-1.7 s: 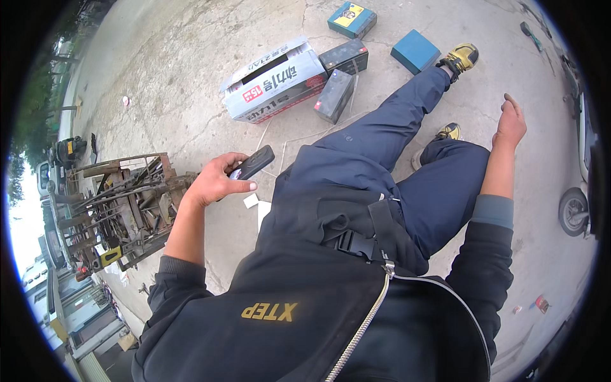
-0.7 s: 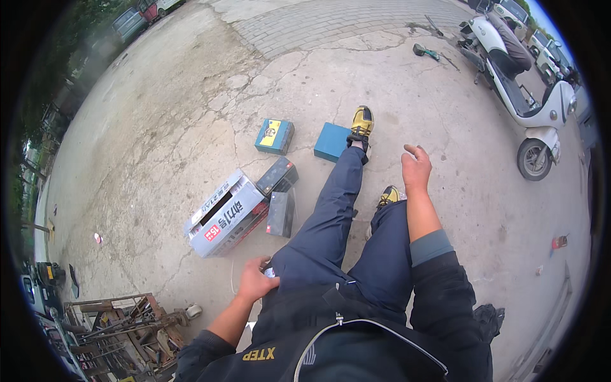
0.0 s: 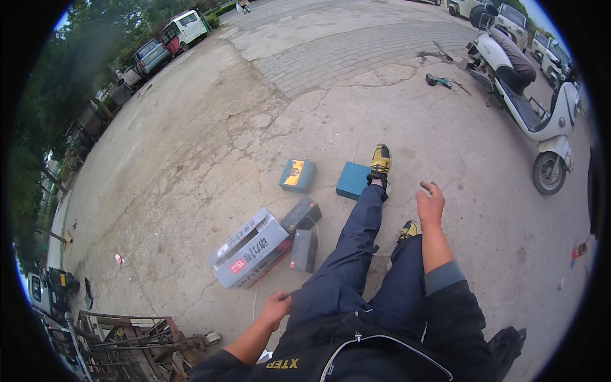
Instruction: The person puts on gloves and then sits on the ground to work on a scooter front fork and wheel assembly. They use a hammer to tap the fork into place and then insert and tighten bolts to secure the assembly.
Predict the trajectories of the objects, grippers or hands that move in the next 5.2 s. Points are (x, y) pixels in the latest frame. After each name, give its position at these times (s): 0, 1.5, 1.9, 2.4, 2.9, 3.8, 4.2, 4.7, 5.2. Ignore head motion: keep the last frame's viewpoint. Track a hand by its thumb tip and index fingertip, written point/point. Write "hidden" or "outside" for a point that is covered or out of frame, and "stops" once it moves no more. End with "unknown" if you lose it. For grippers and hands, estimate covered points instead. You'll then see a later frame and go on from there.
left hand: (292, 299)/(295, 296) (298, 299)/(302, 301) (295, 304)/(299, 306) (304, 297)/(309, 301) (294, 302)/(288, 294) (299, 248)/(295, 253) (273, 219)/(274, 227) (281, 215)/(278, 215) (382, 235)/(377, 230)
right hand: (419, 192)/(421, 183) (420, 193)/(423, 184) (422, 194)/(425, 185) (419, 193)/(421, 184) (466, 241)/(469, 239) (432, 293)/(428, 295) (402, 344)/(398, 344) (496, 237)/(497, 229) (373, 193)/(365, 189)

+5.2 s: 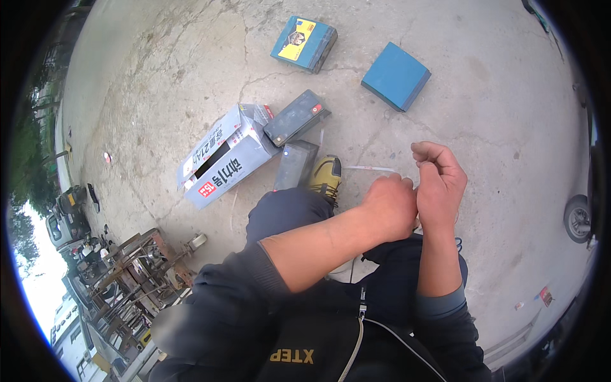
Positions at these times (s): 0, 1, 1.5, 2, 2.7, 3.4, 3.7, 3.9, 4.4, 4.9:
grey work gloves with blue cuffs: hidden hidden hidden (116, 316) (116, 316) (116, 316) (116, 316) (116, 307) (113, 304) (99, 348)
left hand: (406, 221)/(404, 204) (223, 368)/(228, 366) (302, 373)/(304, 368) (261, 373)/(267, 366) (325, 372)/(334, 368) outside outside outside/(251, 381) (224, 373)/(225, 373) (127, 341)/(130, 333)
right hand: (427, 164)/(415, 147) (532, 236)/(524, 233) (520, 166)/(521, 171) (171, 145)/(186, 147) (80, 294)/(82, 289) (111, 320)/(109, 311) (110, 311)/(105, 302) (114, 304)/(105, 292) (112, 301)/(110, 295) (99, 344)/(96, 343)

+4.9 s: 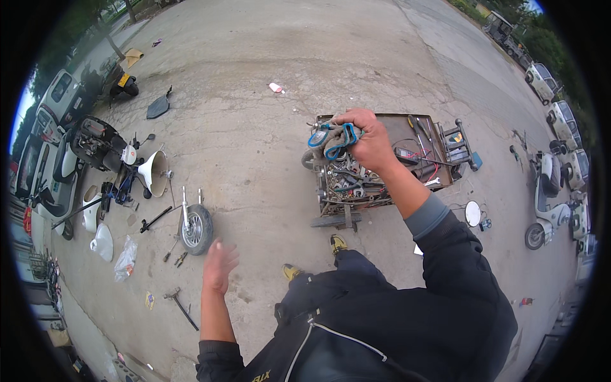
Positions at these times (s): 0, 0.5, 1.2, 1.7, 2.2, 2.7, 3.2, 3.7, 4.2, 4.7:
grey work gloves with blue cuffs: (333, 139) (383, 201) (374, 198) (372, 229) (388, 227) (377, 214) (340, 225) (344, 218) (338, 207) (338, 197)
left hand: (218, 245)/(220, 240) (367, 188)/(374, 175) (348, 192)/(326, 178) (369, 226)/(363, 212) (385, 231)/(399, 220) (387, 240)/(387, 209) (371, 234)/(381, 205) (347, 217)/(345, 210) (337, 194)/(338, 188) (343, 183)/(348, 175)
right hand: (334, 138)/(336, 125) (379, 205)/(391, 160) (401, 201)/(396, 181) (372, 210)/(369, 205) (370, 221)/(372, 217) (377, 206)/(374, 210) (370, 205)/(365, 206) (352, 220)/(355, 217) (345, 223)/(347, 218) (344, 224)/(351, 223)

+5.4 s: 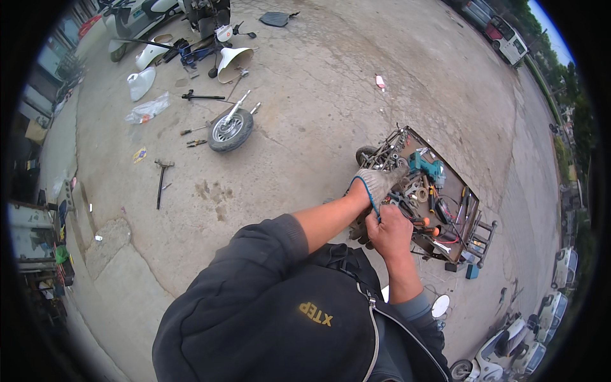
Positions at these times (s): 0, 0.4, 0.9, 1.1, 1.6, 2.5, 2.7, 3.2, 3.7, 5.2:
grey work gloves with blue cuffs: (374, 196) (363, 205) (361, 194) (376, 213) (378, 204) (362, 205) (357, 204) (359, 192) (386, 185) hidden
left hand: (400, 187)/(396, 174) (384, 161)/(393, 164) (355, 129)/(379, 144) (351, 129)/(362, 142) (388, 170)/(385, 184) (363, 202)/(357, 200) (358, 189)/(352, 197) (362, 188)/(367, 190) (369, 204)/(364, 199) (369, 241)/(356, 233)
right hand: (373, 214)/(381, 219) (366, 217)/(375, 221) (345, 208)/(354, 211) (395, 181)/(398, 187) (390, 184)/(387, 178) (369, 203)/(368, 188) (374, 202)/(375, 183) (362, 211)/(358, 188) (382, 207)/(386, 202) (401, 214)/(400, 206)

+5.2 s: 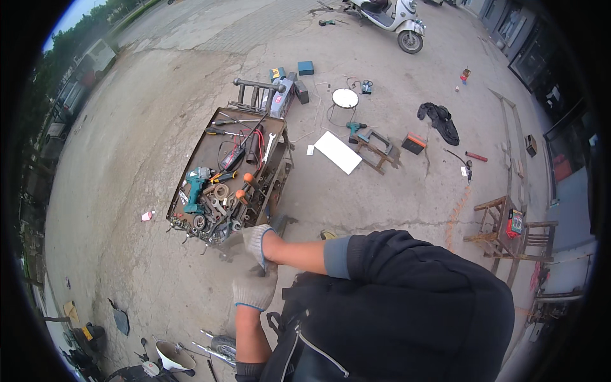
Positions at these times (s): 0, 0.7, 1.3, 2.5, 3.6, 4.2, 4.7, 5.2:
round white-topped metal stool: (345, 98) (345, 98) (345, 98) (343, 99) (273, 89) (266, 104) (260, 116) (303, 90)
teal cordless drill: (355, 129) (355, 129) (355, 129) (355, 129) (355, 129) (355, 131) (346, 125) (369, 122)
left hand: (271, 264)/(268, 273) (351, 180)/(338, 184) (350, 109)/(345, 104) (271, 90)/(253, 89) (279, 101)/(267, 98) (277, 107)/(270, 107) (277, 103)/(272, 104) (284, 91)/(285, 86)
right hand: (232, 246)/(228, 243) (296, 151)/(291, 159) (370, 115)/(366, 120) (364, 117)/(363, 117) (311, 75)/(303, 86) (350, 140)/(361, 139) (348, 130)/(352, 133) (371, 136)/(376, 139)

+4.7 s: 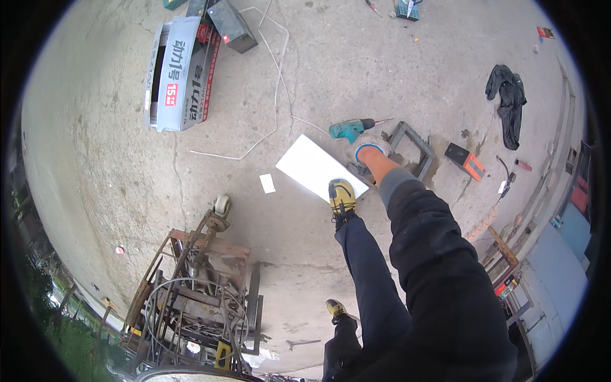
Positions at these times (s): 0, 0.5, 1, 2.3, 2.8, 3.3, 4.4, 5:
round white-topped metal stool: (186, 376) outside outside outside outside outside outside outside
teal cordless drill: (353, 133) (402, 290) hidden (332, 367) (273, 380) (271, 371) (228, 372) (271, 381)
left hand: (183, 357)/(176, 351) (188, 379)/(176, 370) (342, 379)/(346, 371) (399, 357)/(402, 353) (376, 364)/(378, 361) (343, 372)/(345, 371) outside (225, 380)/(226, 379)
right hand: (355, 146)/(364, 142) (391, 304)/(403, 282) (424, 340)/(427, 336) (345, 369)/(343, 366) (281, 379)/(277, 377) (280, 372)/(279, 371) (234, 374)/(234, 369) (272, 380)/(275, 380)

